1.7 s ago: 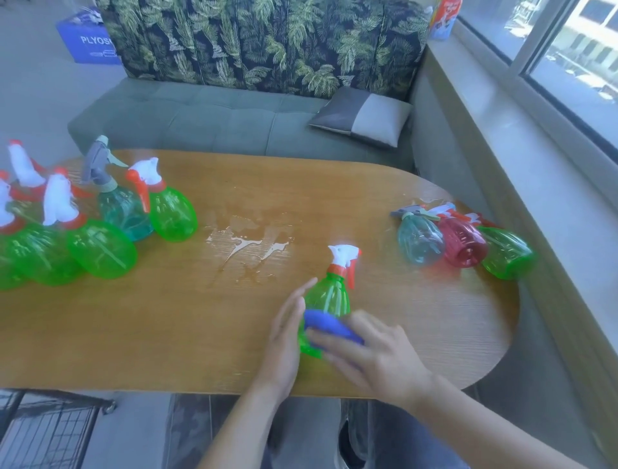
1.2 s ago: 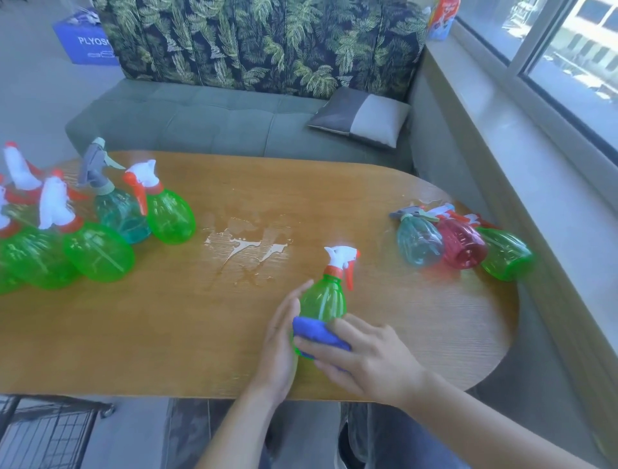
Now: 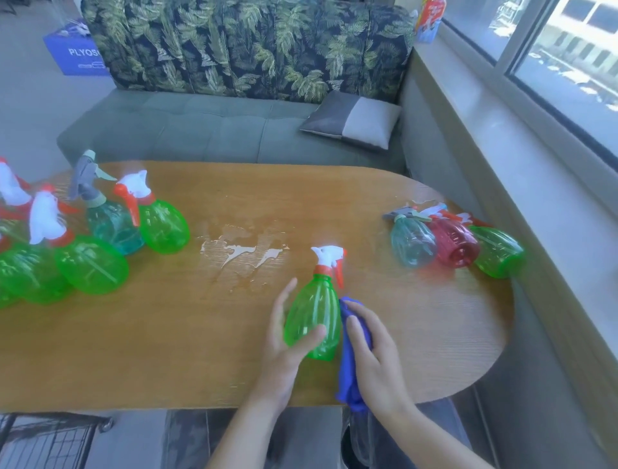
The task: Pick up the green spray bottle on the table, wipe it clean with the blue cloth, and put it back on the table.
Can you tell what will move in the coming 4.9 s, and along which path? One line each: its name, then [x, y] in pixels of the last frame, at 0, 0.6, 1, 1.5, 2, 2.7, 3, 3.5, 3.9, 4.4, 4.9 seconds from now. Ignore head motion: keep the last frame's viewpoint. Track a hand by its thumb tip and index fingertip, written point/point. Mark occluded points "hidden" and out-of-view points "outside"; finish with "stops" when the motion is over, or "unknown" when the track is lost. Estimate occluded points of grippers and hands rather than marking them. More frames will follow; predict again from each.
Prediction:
blue cloth: [351, 353] [353, 333] [323, 318] [341, 297] [319, 363] [311, 360] [358, 346] [354, 347] [338, 326] [330, 307] [313, 330]
left hand: [331, 324]/[301, 279] [307, 305]/[313, 278] [301, 302]/[307, 279] [301, 300]/[312, 279] [299, 305]/[312, 284] [298, 302]/[310, 285] [300, 302]/[302, 285] [298, 308]/[301, 279] [288, 301]/[302, 281] [298, 306]/[307, 283] [292, 307]/[305, 286]
right hand: [350, 321]/[341, 304] [349, 313]/[340, 292] [314, 324]/[305, 304] [332, 287]/[323, 266] [320, 376]/[304, 356] [307, 377]/[292, 359] [351, 324]/[344, 308] [347, 324]/[340, 306] [334, 313]/[324, 288] [324, 304]/[318, 283] [312, 345]/[295, 328]

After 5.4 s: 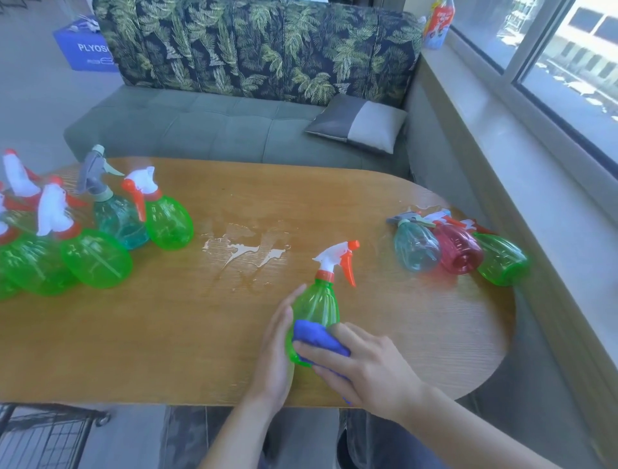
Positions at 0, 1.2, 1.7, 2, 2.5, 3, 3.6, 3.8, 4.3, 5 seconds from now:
blue cloth: [320, 339] [350, 347] [325, 312] [310, 341] [312, 335] [328, 311] [355, 336] [353, 345] [357, 323] [324, 324]
left hand: [293, 304]/[306, 285] [313, 313]/[308, 283] [293, 300]/[306, 281] [285, 300]/[301, 281] [288, 299]/[303, 281] [288, 302]/[305, 285] [325, 322]/[301, 282] [314, 320]/[299, 281] [295, 318]/[305, 284] [295, 305]/[302, 285]
right hand: [317, 357]/[299, 339] [347, 329]/[341, 305] [319, 310]/[310, 294] [309, 358]/[295, 339] [307, 350]/[293, 331] [322, 310]/[312, 289] [349, 316]/[338, 300] [347, 327]/[339, 306] [350, 310]/[339, 288] [320, 336]/[307, 315]

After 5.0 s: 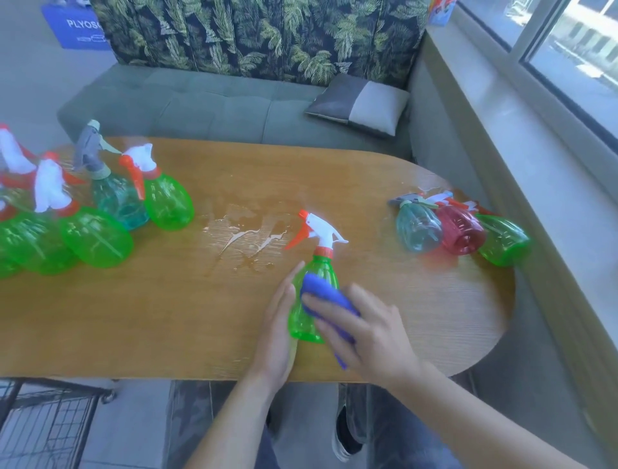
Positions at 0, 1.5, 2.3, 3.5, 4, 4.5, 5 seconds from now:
green spray bottle: [316, 280] [319, 296] [327, 296] stops
blue cloth: [326, 300] [344, 269] [356, 239] [349, 240] [366, 253] [368, 239] [392, 264]
left hand: [297, 282]/[303, 264] [338, 321]/[315, 271] [344, 323]/[321, 272] stops
right hand: [322, 311]/[310, 292] [334, 271]/[329, 258] [346, 238]/[344, 229] [340, 239]/[336, 231] [344, 227]/[338, 221] [350, 218]/[343, 208] [374, 245]/[366, 240]

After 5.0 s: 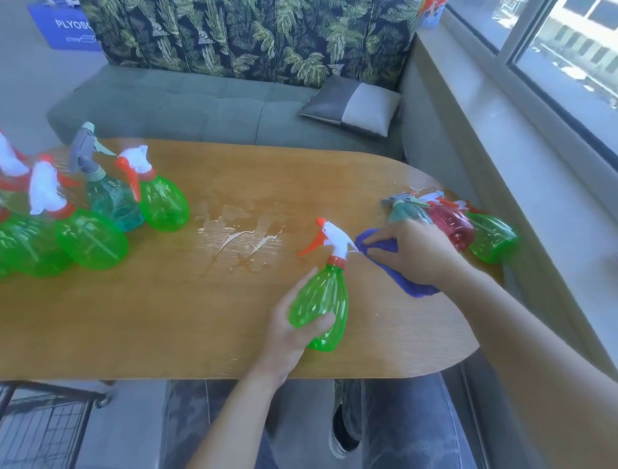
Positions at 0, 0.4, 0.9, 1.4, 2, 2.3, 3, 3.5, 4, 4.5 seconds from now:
blue cloth: [386, 262] [341, 221] [372, 265] [356, 321] [355, 324] [357, 323] [354, 302] [351, 253] [339, 261] [356, 244]
left hand: [339, 317]/[318, 269] [339, 315]/[319, 271] [330, 305]/[310, 266] [300, 282]/[308, 268] [307, 291]/[305, 266] [319, 295]/[301, 262] [339, 317]/[310, 270] stops
right hand: [369, 244]/[361, 239] [335, 230]/[331, 218] [368, 239]/[365, 226] [349, 299]/[345, 284] [350, 305]/[344, 288] [353, 301]/[348, 286] [346, 298]/[340, 282] [341, 253]/[337, 241] [334, 265]/[326, 254] [347, 244]/[345, 231]

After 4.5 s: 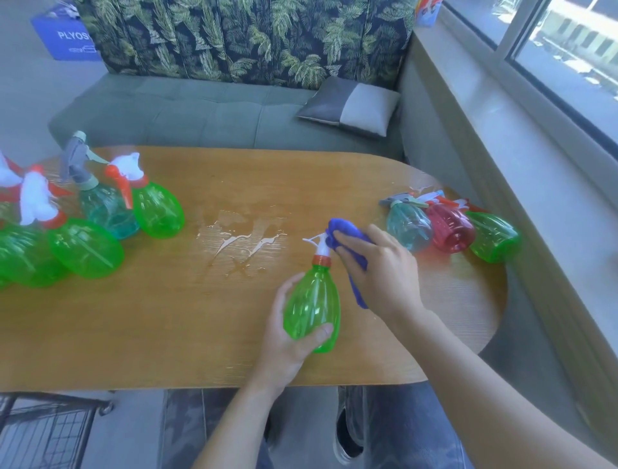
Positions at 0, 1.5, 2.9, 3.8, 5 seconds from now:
green spray bottle: [314, 298] [309, 296] outside hidden hidden
blue cloth: [350, 247] [385, 267] outside hidden hidden
right hand: [341, 247]/[339, 233] [376, 261]/[373, 248] unknown

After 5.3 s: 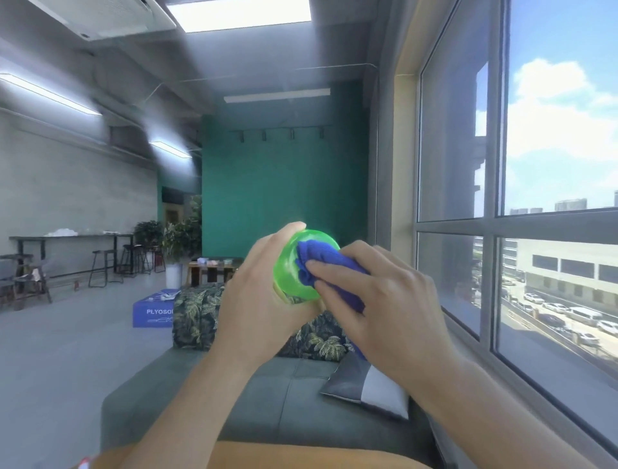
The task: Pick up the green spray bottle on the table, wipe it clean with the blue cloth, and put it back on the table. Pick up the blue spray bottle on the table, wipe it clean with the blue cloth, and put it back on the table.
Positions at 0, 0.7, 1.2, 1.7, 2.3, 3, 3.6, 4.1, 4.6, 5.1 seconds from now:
green spray bottle: [302, 264] [279, 430] outside outside outside outside stops
blue cloth: [330, 269] outside outside outside outside outside outside outside outside outside
left hand: [326, 300]/[305, 226] outside/[280, 406] outside outside outside outside outside outside outside outside
right hand: [322, 278]/[311, 264] [309, 428]/[303, 424] outside outside outside outside outside outside outside outside

